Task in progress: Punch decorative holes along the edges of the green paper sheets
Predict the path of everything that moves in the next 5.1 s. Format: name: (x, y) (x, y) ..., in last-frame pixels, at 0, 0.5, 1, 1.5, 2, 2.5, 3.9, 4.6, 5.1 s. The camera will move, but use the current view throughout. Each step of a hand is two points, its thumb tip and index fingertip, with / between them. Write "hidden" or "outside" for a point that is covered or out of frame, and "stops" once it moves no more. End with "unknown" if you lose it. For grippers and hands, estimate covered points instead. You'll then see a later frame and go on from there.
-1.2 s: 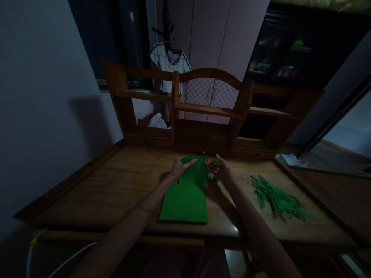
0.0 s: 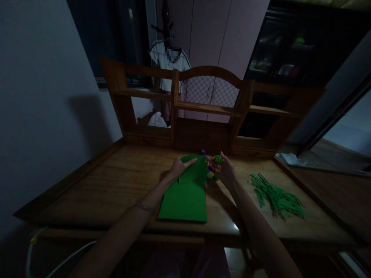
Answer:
small lime-green craft punch: (218, 159) (219, 159) (220, 157) (215, 160) (211, 162) (210, 163) stops
right hand: (221, 153)/(216, 158) (222, 153)/(218, 158) (224, 152)/(216, 156) (217, 156)/(214, 162) (213, 159)/(212, 164) (210, 160)/(209, 163) (205, 165)/(206, 165) stops

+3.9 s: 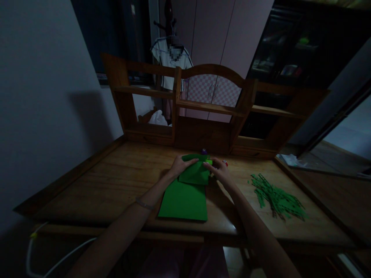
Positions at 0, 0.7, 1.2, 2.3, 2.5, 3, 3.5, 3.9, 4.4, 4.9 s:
small lime-green craft punch: (209, 163) (209, 163) (208, 163) (210, 163) (210, 164) (208, 161) (219, 157) (220, 157) (217, 160) (217, 160)
right hand: (206, 164)/(207, 164) (205, 165)/(206, 163) (205, 165)/(206, 164) (206, 164)/(206, 163) (207, 164)/(206, 162) (205, 164)/(205, 163) (217, 156)/(214, 158) (225, 152)/(217, 159) (221, 153)/(216, 161) (221, 153)/(216, 160)

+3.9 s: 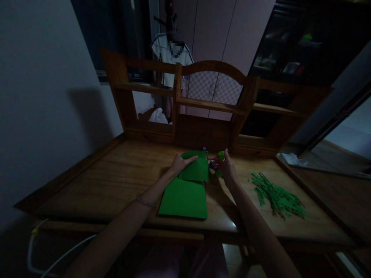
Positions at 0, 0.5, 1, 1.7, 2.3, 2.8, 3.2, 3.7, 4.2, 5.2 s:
small lime-green craft punch: (221, 155) (218, 158) (218, 158) (222, 156) (220, 156) (215, 156) (216, 156) (215, 156) (215, 156) (212, 158)
right hand: (226, 150)/(217, 157) (222, 151)/(216, 159) (222, 151)/(216, 159) (227, 150)/(221, 157) (222, 152)/(220, 160) (216, 154)/(216, 161) (214, 156)/(214, 160) (215, 155)/(214, 160) (213, 156)/(212, 160) (210, 160)/(209, 160)

